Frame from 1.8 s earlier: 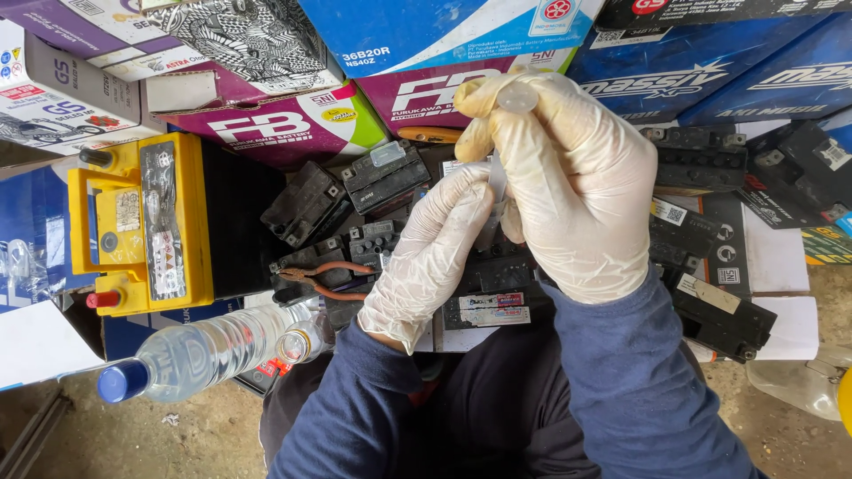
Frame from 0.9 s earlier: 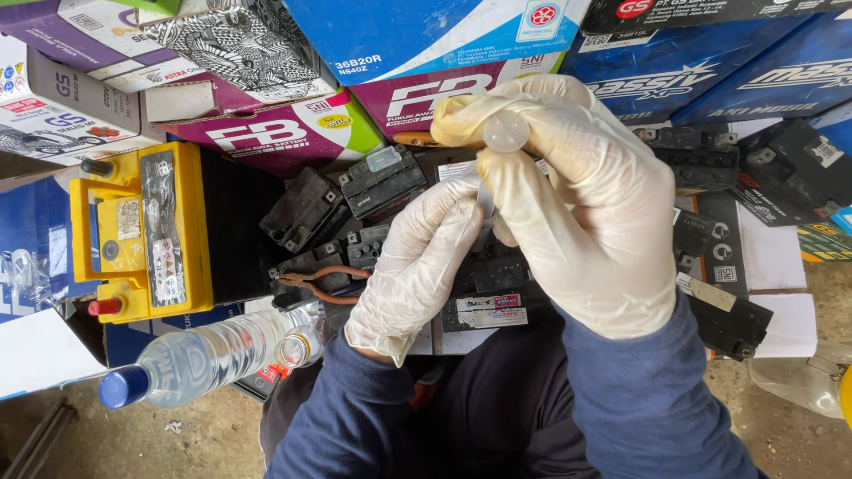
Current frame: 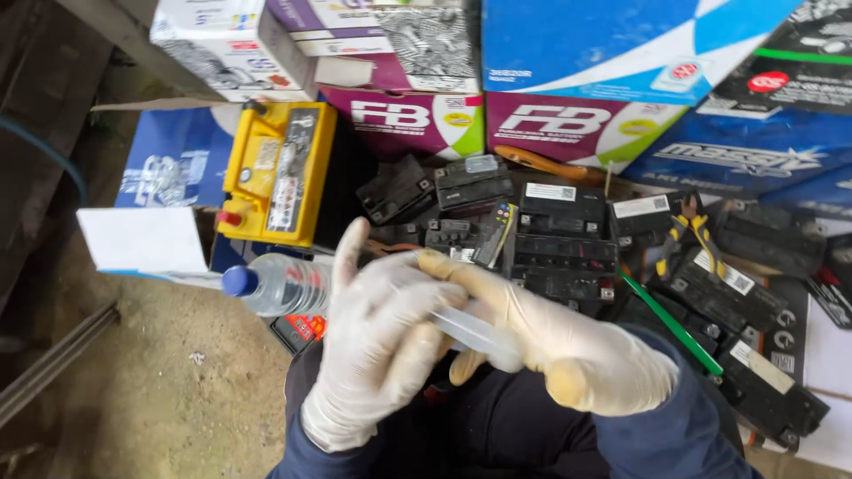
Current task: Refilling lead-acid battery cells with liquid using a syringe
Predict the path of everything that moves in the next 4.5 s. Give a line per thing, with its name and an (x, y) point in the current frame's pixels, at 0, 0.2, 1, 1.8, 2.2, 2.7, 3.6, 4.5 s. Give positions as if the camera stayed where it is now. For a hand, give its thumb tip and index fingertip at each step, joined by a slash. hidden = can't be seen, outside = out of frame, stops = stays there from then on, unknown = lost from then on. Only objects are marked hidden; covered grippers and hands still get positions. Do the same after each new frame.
clear plastic syringe: (453, 325) (454, 368) (392, 379) (405, 367) (410, 358) (401, 353) stops
left hand: (434, 324)/(458, 300) (431, 364)/(450, 330) (370, 367)/(380, 354) (370, 331)/(402, 329) (384, 328)/(410, 325) (375, 329)/(401, 326) (363, 326)/(398, 328) (371, 325)/(401, 325)
right hand: (574, 373)/(426, 258) (516, 408)/(404, 308) (437, 449)/(389, 348) (429, 434)/(377, 341) (435, 418)/(385, 350) (422, 392)/(381, 348) (417, 401)/(375, 329) (413, 377)/(375, 333)

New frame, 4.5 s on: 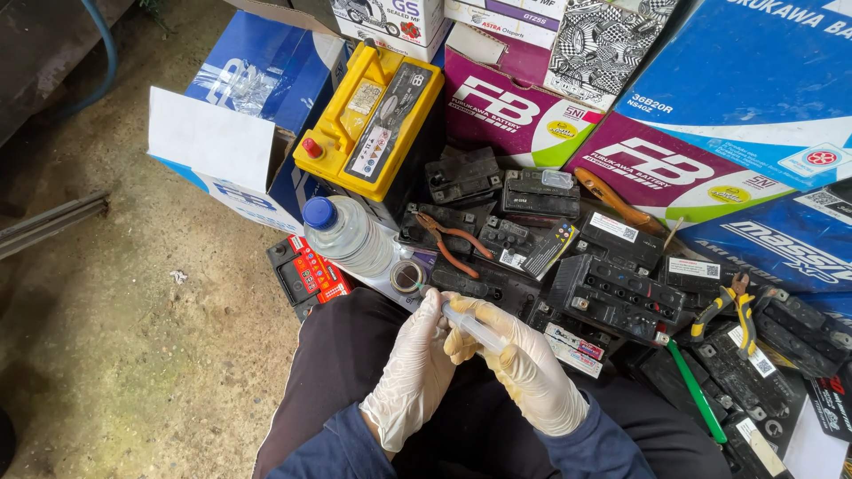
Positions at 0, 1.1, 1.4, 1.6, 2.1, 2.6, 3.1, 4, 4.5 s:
left hand: (430, 293)/(459, 302) (433, 296)/(460, 303) (434, 296)/(461, 304) (435, 296)/(465, 307) (435, 296)/(460, 325) (437, 295)/(461, 332) (438, 295)/(462, 332) (436, 298)/(467, 308) (436, 299)/(470, 309)
right hand: (512, 352)/(446, 301) (510, 351)/(452, 305) (505, 350)/(452, 305) (504, 350)/(451, 304) (499, 347)/(453, 304) (498, 345)/(454, 309) (493, 344)/(455, 304) (492, 350)/(452, 320) (486, 342)/(453, 322)

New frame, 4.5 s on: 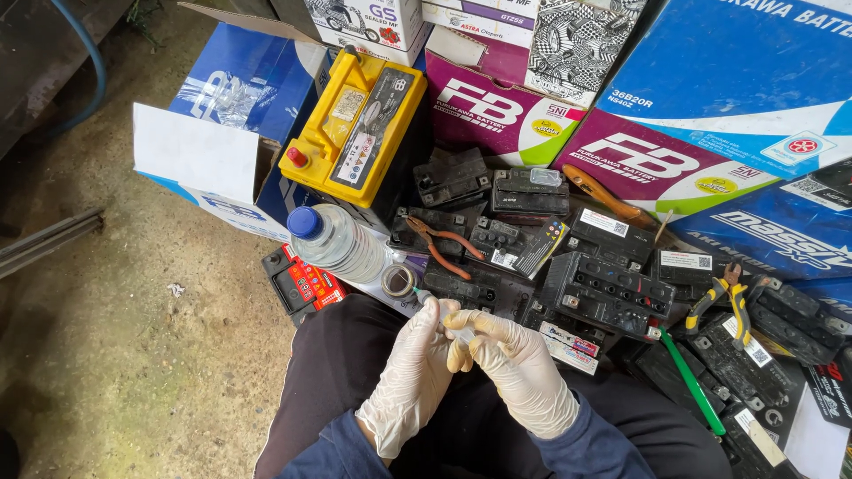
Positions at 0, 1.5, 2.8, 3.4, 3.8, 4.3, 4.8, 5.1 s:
clear plastic syringe: (451, 326) (562, 297) (714, 230) (694, 231) (682, 235) (677, 237) (673, 238) (664, 241)
left hand: (427, 302)/(462, 311) (472, 343)/(494, 357) (702, 255)/(713, 252) (685, 255)/(700, 247) (666, 262)/(682, 245) (663, 262)/(676, 251) (660, 263)/(677, 246) (645, 244)/(662, 235)
right hand: (477, 344)/(445, 325) (595, 317)/(577, 289) (754, 216)/(731, 193) (722, 215)/(708, 190) (710, 216)/(693, 202) (696, 214)/(683, 199) (683, 208)/(673, 203) (684, 208)/(674, 204)

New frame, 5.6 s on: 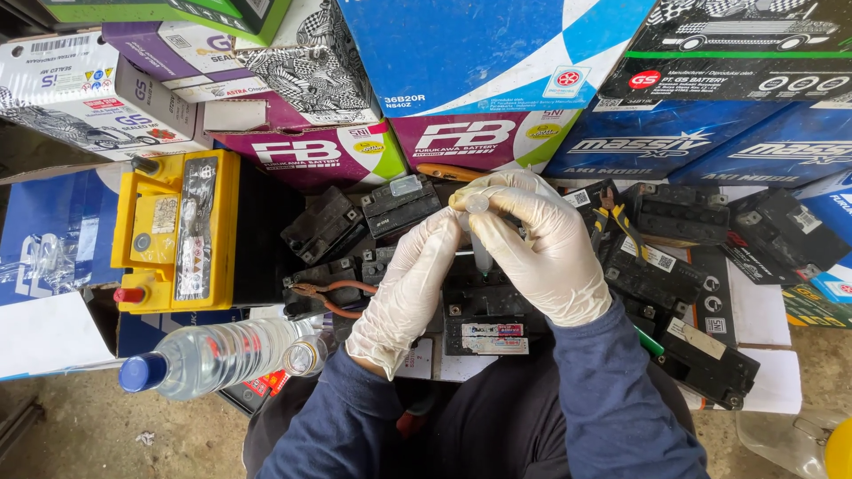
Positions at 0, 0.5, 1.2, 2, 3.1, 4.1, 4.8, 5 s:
clear plastic syringe: (479, 241) (481, 243) (480, 244) (490, 238) (485, 246) (494, 246) (507, 244) (509, 244)
left hand: (463, 221)/(494, 216) (472, 213)/(483, 185) (472, 214)/(490, 189) (486, 197)/(507, 166) (482, 228)/(498, 200) (482, 226)/(504, 205) (495, 223)/(524, 205) (494, 233)/(525, 232)
right hand: (467, 211)/(465, 206) (470, 216)/(464, 204) (464, 222)/(456, 202) (488, 200)/(472, 197) (478, 212)/(458, 198) (486, 207)/(474, 190) (495, 196)/(489, 196) (494, 193)/(491, 191)

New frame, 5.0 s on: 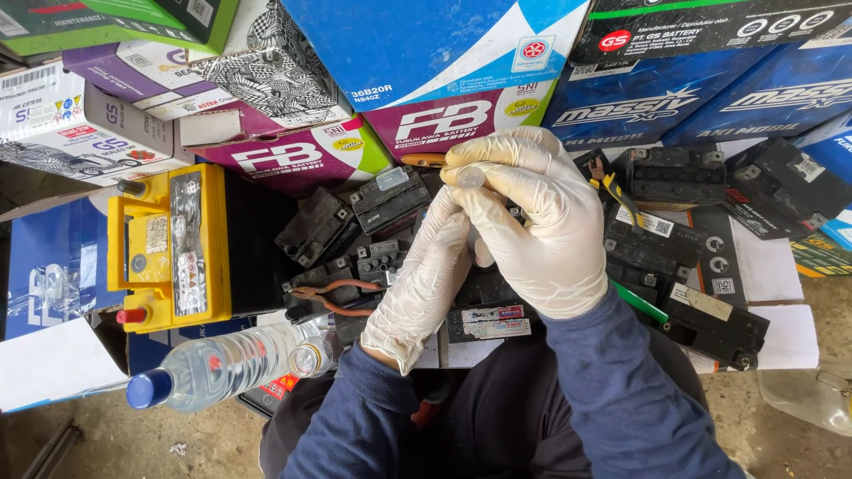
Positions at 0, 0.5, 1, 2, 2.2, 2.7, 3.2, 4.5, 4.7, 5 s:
clear plastic syringe: (478, 228) (472, 223) (474, 227) (466, 231) (457, 232) (430, 226) (384, 226) (400, 239) (403, 236) (407, 229)
left hand: (460, 219)/(495, 214) (457, 216)/(481, 232) (464, 223)/(478, 185) (460, 234)/(476, 208) (447, 237)/(483, 227) (417, 234)/(452, 209) (382, 240)/(402, 210) (410, 258)/(420, 221) (417, 252)/(422, 216) (417, 239)/(417, 206)
right hand: (456, 177)/(453, 176) (461, 175)/(443, 170) (463, 179)/(440, 167) (456, 197)/(447, 175) (502, 172)/(473, 160) (502, 166)/(478, 157) (474, 187)/(456, 155) (413, 261)/(383, 203) (409, 258)/(390, 197) (401, 252)/(391, 193)

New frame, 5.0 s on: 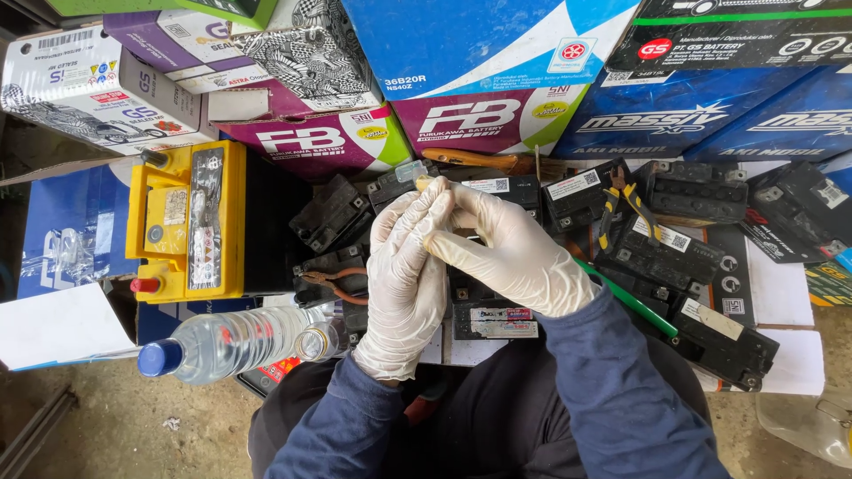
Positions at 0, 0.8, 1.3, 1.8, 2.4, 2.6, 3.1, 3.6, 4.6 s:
clear plastic syringe: (433, 220) (462, 178) (420, 222) (296, 347) (294, 376) (298, 373) (297, 358) (308, 352) (340, 303)
left hand: (443, 230)/(448, 196) (453, 244)/(418, 195) (433, 228)/(434, 212) (370, 239)/(383, 232) (395, 245)/(399, 235) (392, 242)/(400, 233) (410, 243)/(413, 230) (403, 236)/(403, 226) (425, 226)/(434, 221)
right hand: (424, 242)/(418, 183) (462, 218)/(441, 164) (493, 236)/(427, 201) (327, 389)/(314, 336) (296, 391)/(300, 376) (304, 381)/(302, 375) (298, 364)/(294, 363) (304, 353)/(299, 358) (365, 355)/(344, 322)

